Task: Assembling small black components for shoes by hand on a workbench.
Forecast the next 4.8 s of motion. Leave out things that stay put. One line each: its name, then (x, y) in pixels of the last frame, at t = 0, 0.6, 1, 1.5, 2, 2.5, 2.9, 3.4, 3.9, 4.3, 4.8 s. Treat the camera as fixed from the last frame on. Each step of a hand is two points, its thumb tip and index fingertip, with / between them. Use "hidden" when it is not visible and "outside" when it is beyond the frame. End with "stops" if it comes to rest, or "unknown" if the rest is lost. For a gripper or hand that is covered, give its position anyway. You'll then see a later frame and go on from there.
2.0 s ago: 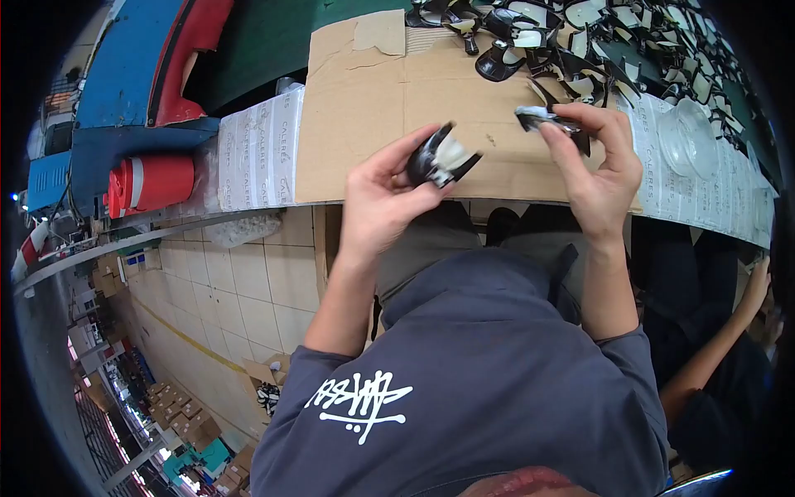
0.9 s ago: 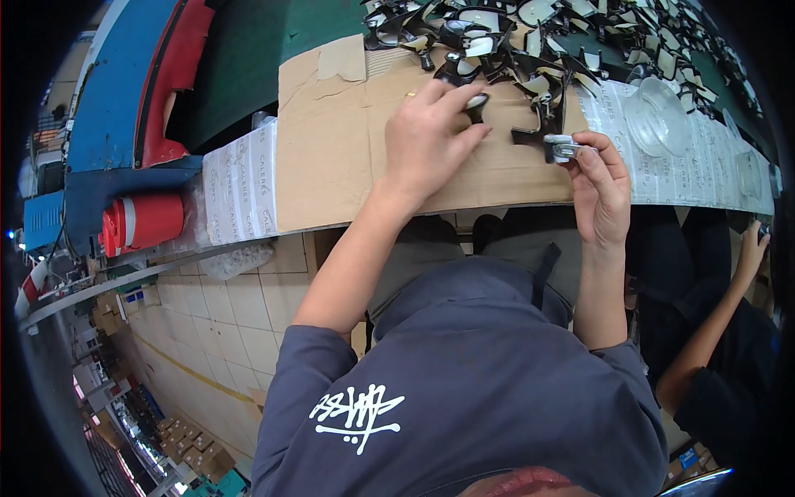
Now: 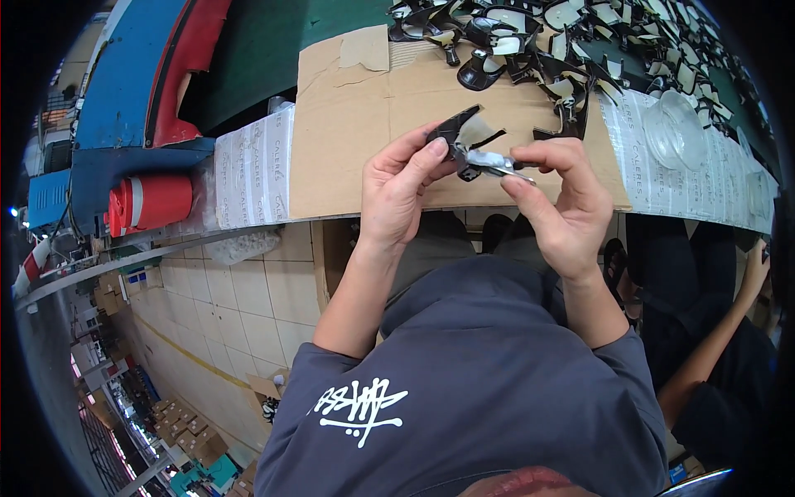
metal clip with white wiping pad: (492, 163) (499, 145) (526, 126) (506, 144) (528, 132) (487, 151) (503, 137) (485, 147) (562, 113) (577, 149) (544, 170)
black shoe heel: (462, 138) (467, 158) (465, 159) (455, 153) (450, 150) (451, 150) (456, 155) (459, 160) (394, 213) hidden hidden
black shoe heel: (562, 128) (562, 128) (562, 128) (562, 128) (562, 128) (562, 128) (562, 128) (562, 128) (562, 128) (562, 128) (539, 131)
left hand: (435, 145)/(444, 123) (446, 164)/(453, 144) (439, 163)/(449, 143) (428, 159)/(441, 142) (412, 152)/(430, 140) (423, 156)/(434, 139) (428, 159)/(438, 142) (436, 163)/(443, 144) (366, 211)/(375, 190) (358, 205)/(351, 178) (525, 146)/(527, 129)
right hand: (507, 183)/(520, 156) (510, 157)/(522, 134) (536, 140)/(551, 121) (514, 158)/(529, 139) (538, 144)/(552, 126) (496, 166)/(507, 146) (518, 153)/(529, 128) (496, 164)/(508, 139) (571, 124)/(585, 108) (598, 153)/(597, 134) (565, 170)/(560, 150)

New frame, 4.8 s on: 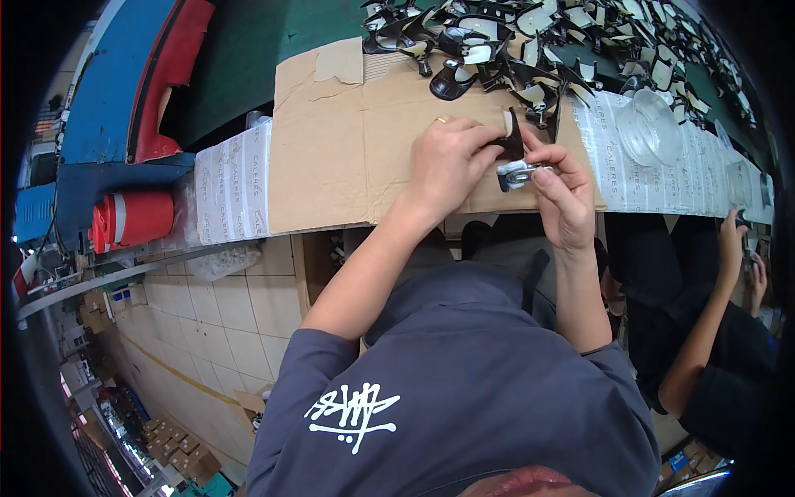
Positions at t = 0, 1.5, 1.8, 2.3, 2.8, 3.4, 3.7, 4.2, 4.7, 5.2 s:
metal clip with white wiping pad: (517, 175) (454, 182) (479, 163) (460, 159) (484, 138) (479, 155) (479, 165) (455, 182) (466, 159) (473, 173)
black shoe heel: (509, 137) (424, 157) (416, 160) (426, 182) (431, 185) (425, 181) (425, 183) (428, 192) (433, 194) (432, 187)
left hand: (498, 152)/(500, 136) (429, 176)/(421, 122) (428, 186)/(412, 126) (438, 204)/(433, 147) (436, 210)/(432, 154) (430, 203)/(418, 149) (430, 211)/(423, 155) (438, 216)/(436, 163) (434, 221)/(434, 170) (437, 214)/(431, 162)
right hand: (538, 174)/(532, 154) (473, 200)/(477, 173) (497, 182)/(504, 150) (475, 173)/(482, 148) (498, 148)/(508, 128) (490, 165)/(498, 146) (496, 171)/(504, 148) (467, 196)/(472, 174) (480, 167)/(489, 148) (489, 179)/(495, 158)

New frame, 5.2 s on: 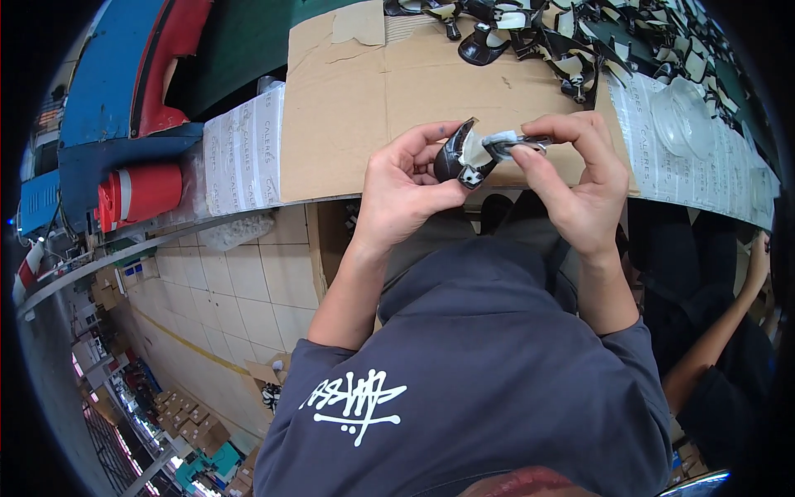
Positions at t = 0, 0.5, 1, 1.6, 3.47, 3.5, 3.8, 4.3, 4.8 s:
metal clip with white wiping pad: (508, 144) (502, 132) (517, 139) (530, 113) (527, 113) (526, 114) (511, 122) (489, 158) (490, 137)
black shoe heel: (463, 157) (471, 163) (463, 153) (441, 153) hidden hidden hidden hidden hidden
black shoe heel: (569, 68) (569, 68) (569, 68) (569, 68) (458, 120) (464, 121) (467, 131) (454, 133) (458, 137)
left hand: (465, 185)/(460, 130) (468, 195)/(467, 138) (470, 182)/(454, 127) (442, 181)/(430, 124) (444, 129)/(450, 89) (453, 138)/(454, 93) (454, 151)/(463, 119) (434, 150)/(444, 117) (445, 153)/(455, 122)
right hand: (525, 151)/(533, 130) (512, 152)/(524, 131) (533, 148)/(543, 127) (543, 120)/(552, 102) (546, 123)/(549, 93) (545, 124)/(548, 94) (525, 140)/(539, 110) (510, 174)/(518, 143) (502, 152)/(513, 123)

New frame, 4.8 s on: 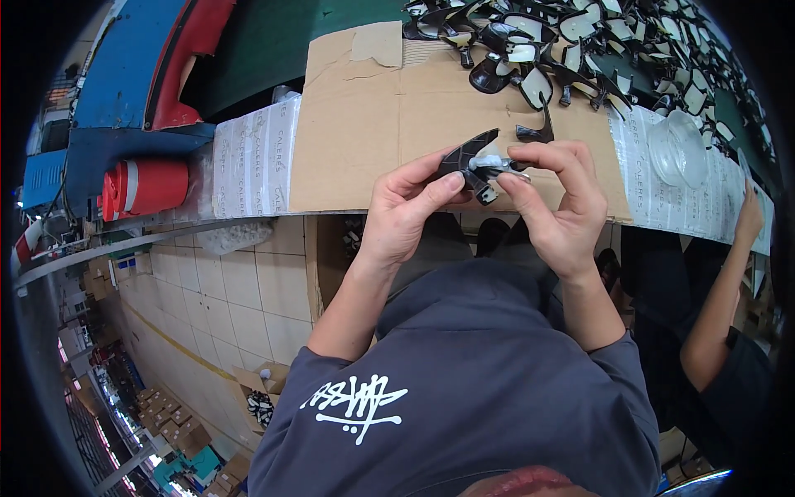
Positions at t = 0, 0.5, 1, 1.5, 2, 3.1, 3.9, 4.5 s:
metal clip with white wiping pad: (496, 165) (517, 140) (493, 168) (534, 139) (492, 173) (639, 131) (674, 146) (676, 133)
black shoe heel: (468, 164) (469, 171) (462, 154) (463, 161) (466, 168) (315, 249) hidden hidden
left hand: (453, 178)/(463, 149) (456, 185)/(464, 158) (443, 171)/(452, 142) (429, 165)/(449, 148) (442, 176)/(455, 150) (298, 262)/(298, 240) (513, 154)/(512, 125) (513, 154)/(506, 137)
right hand: (506, 180)/(518, 153) (527, 151)/(541, 132) (506, 184)/(518, 163) (544, 151)/(556, 135) (506, 186)/(516, 160) (644, 136)/(655, 125) (677, 145)/(682, 142) (681, 141)/(684, 132)

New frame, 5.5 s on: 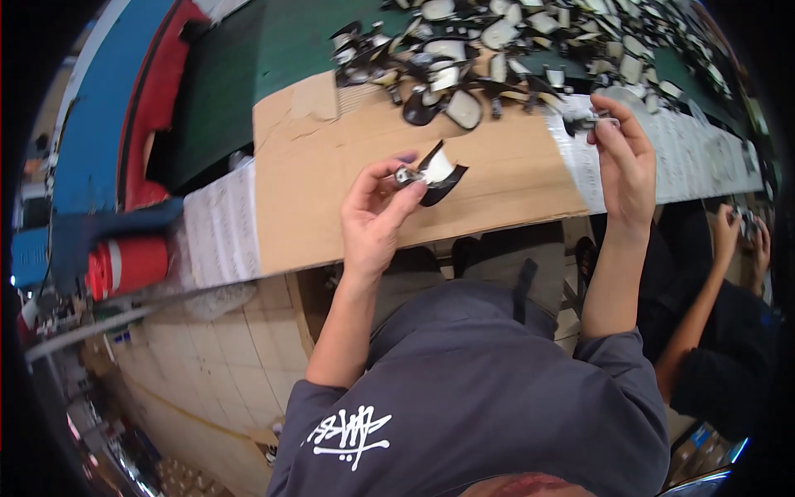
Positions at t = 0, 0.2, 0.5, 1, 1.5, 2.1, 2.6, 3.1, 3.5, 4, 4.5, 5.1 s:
metal clip with white wiping pad: (586, 121) (510, 169) (444, 193) (441, 226) (443, 203) (470, 180) (475, 174) (484, 162) (498, 161) (497, 163) (496, 166) (508, 151)
black shoe heel: (434, 174) (426, 186) (408, 199) (414, 199) (424, 209) (424, 205) (423, 204) (376, 219) (312, 303) hidden hidden hidden
bunch of black shoe heels: hidden hidden hidden hidden hidden hidden hidden hidden (355, 55) (355, 55) (386, 65) (409, 92)
left hand: (419, 187)/(408, 165) (426, 212)/(407, 187) (430, 217)/(402, 167) (424, 218)/(404, 172) (434, 232)/(420, 178) (433, 232)/(416, 177) (429, 236)/(411, 180) (376, 252)/(362, 198) (281, 306)/(254, 264) (330, 18)/(310, 17) (402, 66)/(393, 52) outside
right hand: (601, 124)/(594, 98) (524, 173)/(516, 143) (458, 211)/(461, 179) (462, 241)/(460, 211) (460, 217)/(459, 190) (480, 193)/(487, 165) (486, 186)/(490, 161) (492, 169)/(496, 147) (512, 159)/(505, 139) (508, 165)/(507, 146) (507, 165)/(506, 146) (519, 152)/(519, 135)

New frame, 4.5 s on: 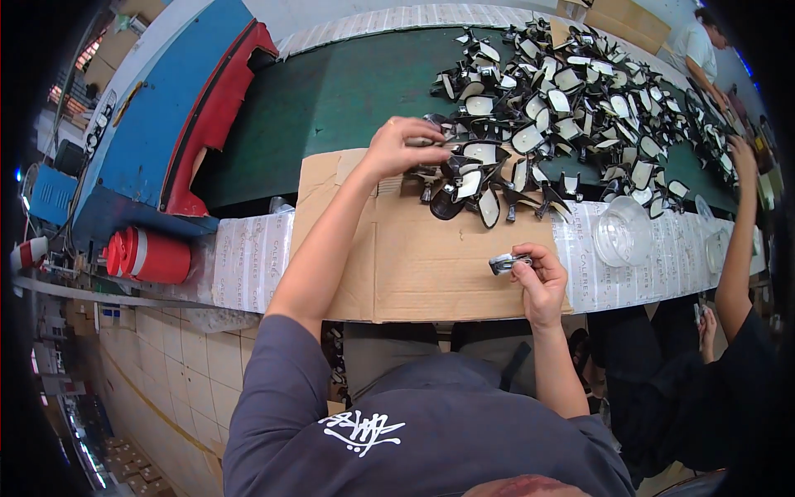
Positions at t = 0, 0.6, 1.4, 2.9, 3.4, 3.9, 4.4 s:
metal clip with white wiping pad: (506, 263) (519, 251) (524, 259) (541, 223) (536, 227) (482, 305) (443, 283)
black shoe heel: hidden (442, 273) (442, 273) (442, 273) (442, 269) (419, 259) (428, 277)
bunch of black shoe heels: (431, 152) (445, 180) (445, 180) (430, 183) (423, 197) stops
left hand: (444, 158)/(439, 142) (447, 86)/(440, 88) unknown
right hand: (515, 264)/(518, 247) (528, 253)/(530, 239) (535, 249)/(540, 239) (550, 229)/(551, 216) (550, 234)/(548, 221) (491, 318)/(498, 289) (455, 299)/(461, 279)

